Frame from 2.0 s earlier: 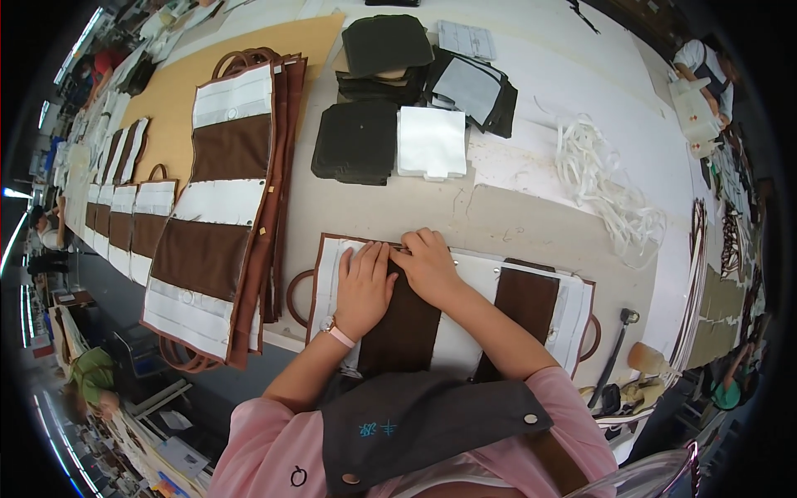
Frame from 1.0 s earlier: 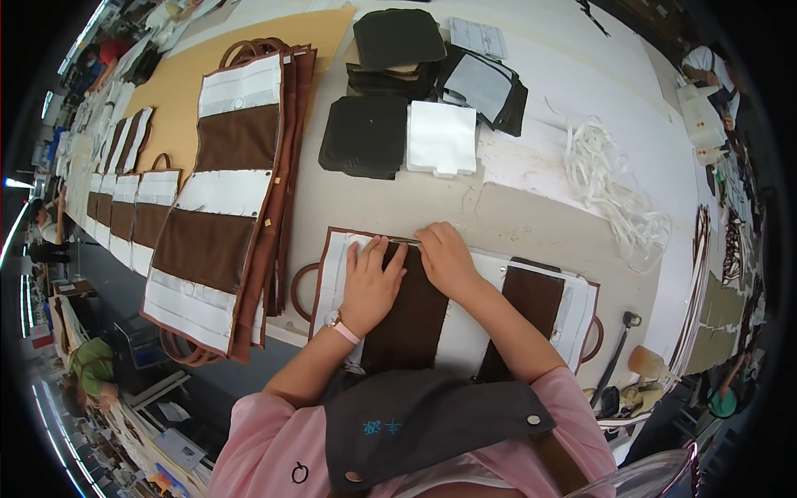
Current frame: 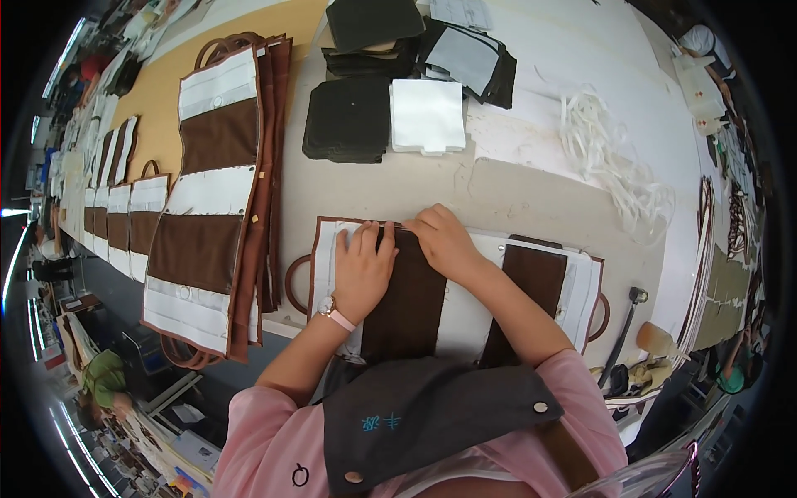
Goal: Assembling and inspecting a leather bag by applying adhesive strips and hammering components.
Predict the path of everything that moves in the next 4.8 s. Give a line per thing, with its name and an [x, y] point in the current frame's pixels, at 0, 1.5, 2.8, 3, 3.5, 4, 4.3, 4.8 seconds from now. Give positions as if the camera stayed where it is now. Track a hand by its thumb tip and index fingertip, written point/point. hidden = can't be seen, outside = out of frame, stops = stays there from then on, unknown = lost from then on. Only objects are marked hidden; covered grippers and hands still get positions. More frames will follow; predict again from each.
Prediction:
left hand: [392, 251]/[391, 223] [409, 258]/[408, 228] [423, 265]/[429, 234] [422, 258]/[426, 229] [429, 265]/[428, 235] [431, 263]/[433, 229] [428, 255]/[434, 229] [444, 269]/[441, 238]
right hand: [418, 240]/[406, 229] [433, 247]/[427, 240] [449, 251]/[442, 240] [450, 251]/[439, 238] [444, 251]/[440, 242] [455, 241]/[448, 234] [451, 254]/[447, 249] [452, 253]/[449, 246]

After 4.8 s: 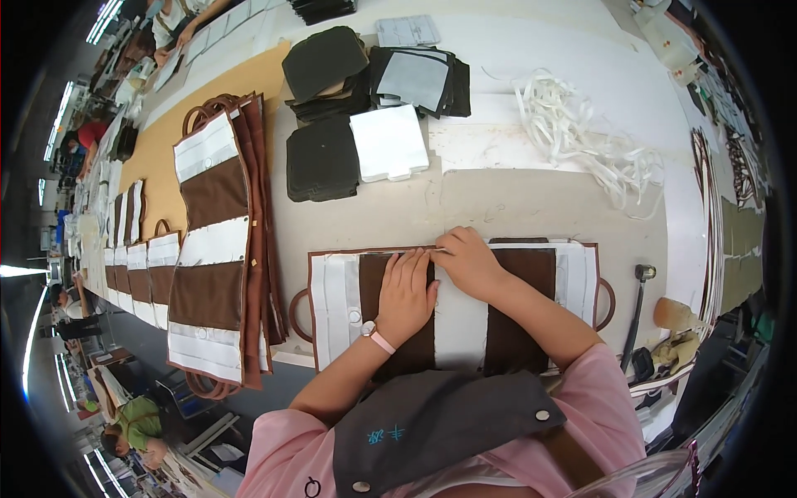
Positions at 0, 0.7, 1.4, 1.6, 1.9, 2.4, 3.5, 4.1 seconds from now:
left hand: [436, 283]/[426, 254] [431, 270]/[434, 248] [443, 268]/[442, 246] [457, 270]/[463, 247] [459, 272]/[469, 246] [473, 273]/[474, 244] [469, 268]/[481, 245] [483, 269]/[491, 242]
right hand: [442, 266]/[437, 261] [466, 253]/[461, 247] [488, 250]/[483, 245] [489, 254]/[482, 251] [489, 263]/[484, 256] [496, 247]/[495, 243] [499, 267]/[493, 254] [498, 261]/[497, 253]

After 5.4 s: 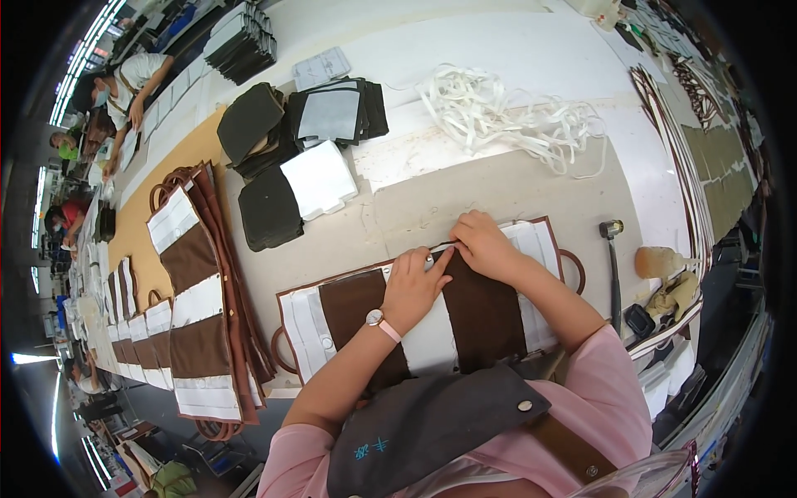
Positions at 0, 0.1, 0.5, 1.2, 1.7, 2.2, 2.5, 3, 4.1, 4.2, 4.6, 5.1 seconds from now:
left hand: [447, 280]/[451, 250] [447, 279]/[452, 250] [445, 278]/[449, 249] [439, 274]/[436, 247] [435, 275]/[433, 254] [450, 278]/[450, 250] [457, 280]/[453, 247] [462, 287]/[466, 256] [468, 287]/[459, 248] stops
right hand: [460, 246]/[455, 241] [459, 245]/[456, 241] [456, 244]/[452, 241] [467, 261]/[455, 245] [462, 265]/[448, 247] [485, 251]/[473, 241] [488, 251]/[478, 244] [485, 249]/[484, 239] [497, 246]/[497, 236] [497, 241]/[500, 230] [505, 215]/[523, 223] [485, 268]/[484, 247]

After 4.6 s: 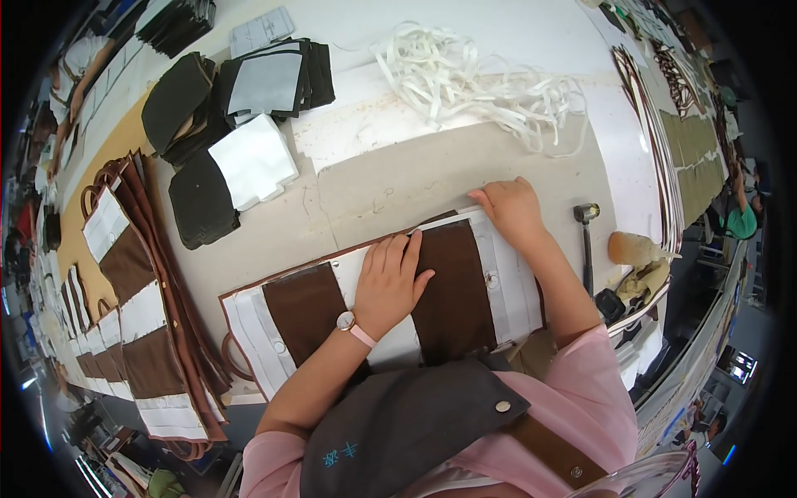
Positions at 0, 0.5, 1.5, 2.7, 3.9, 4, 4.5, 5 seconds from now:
left hand: [429, 273]/[418, 234] [430, 273]/[422, 231] [424, 258]/[426, 229] [411, 257]/[410, 232] [431, 262]/[435, 228] [433, 260]/[437, 226] [443, 255]/[449, 221] [433, 258]/[431, 225]
right hand: [470, 194]/[489, 202] [448, 254]/[447, 231] [443, 228]/[433, 214] [443, 245]/[440, 236] [463, 219]/[459, 210] [462, 219]/[458, 212] [458, 221]/[455, 217] [470, 229]/[458, 223]

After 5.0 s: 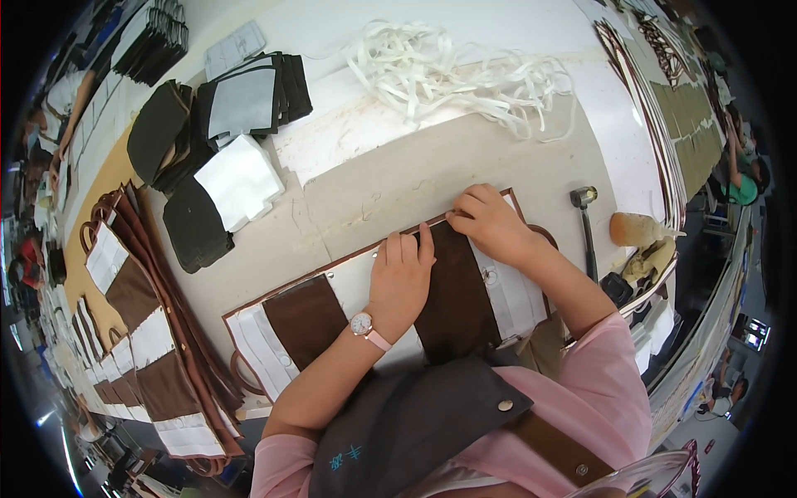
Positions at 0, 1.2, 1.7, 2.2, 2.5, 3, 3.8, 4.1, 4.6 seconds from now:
brown and white striped leather bag panel with handles: [389, 321] [389, 320] [388, 319] [388, 318] [386, 320] [387, 317] [383, 315] [384, 315] [378, 303]
left hand: [429, 260]/[424, 227] [449, 251]/[453, 214] [440, 254]/[444, 221] [441, 252]/[447, 219] [438, 252]/[439, 221] [430, 252]/[441, 222] [438, 245]/[455, 215] [424, 256]/[439, 224] [468, 255]/[479, 218]
right hand: [464, 226]/[451, 222] [454, 211]/[451, 207] [460, 218]/[452, 212] [460, 220]/[453, 216] [465, 225]/[456, 223] [462, 231]/[456, 223] [480, 225]/[475, 218] [487, 220]/[484, 212] [496, 214]/[494, 198]

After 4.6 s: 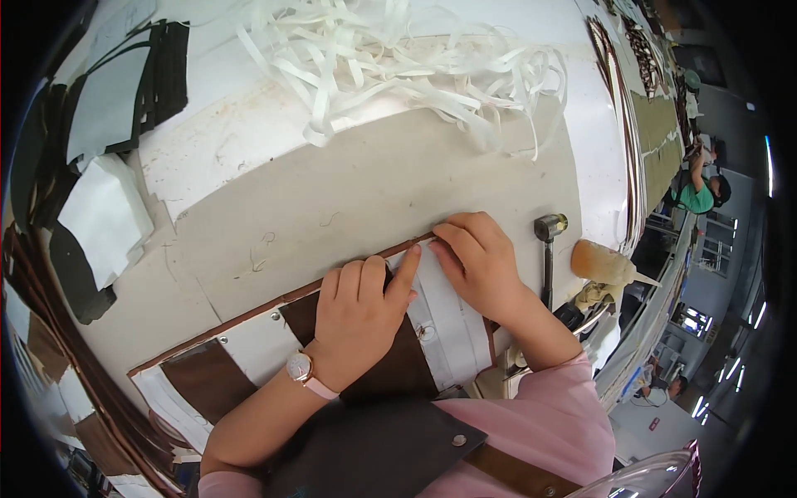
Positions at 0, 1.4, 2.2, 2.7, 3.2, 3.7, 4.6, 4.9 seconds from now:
brown and white striped leather bag panel with handles: [289, 369] [331, 371] [318, 368] [286, 360] [286, 344] [292, 339] stops
left hand: [400, 296]/[417, 254] [405, 246]/[420, 238] [386, 263]/[400, 243] [392, 272]/[405, 256] [389, 286]/[406, 253] [388, 284]/[410, 252] stops
right hand: [440, 245]/[440, 228] [424, 287]/[423, 271] [431, 250]/[430, 232] [439, 261]/[430, 244] [446, 259]/[438, 237] [447, 261]/[441, 238] [440, 259]/[435, 237] [444, 265]/[436, 242]

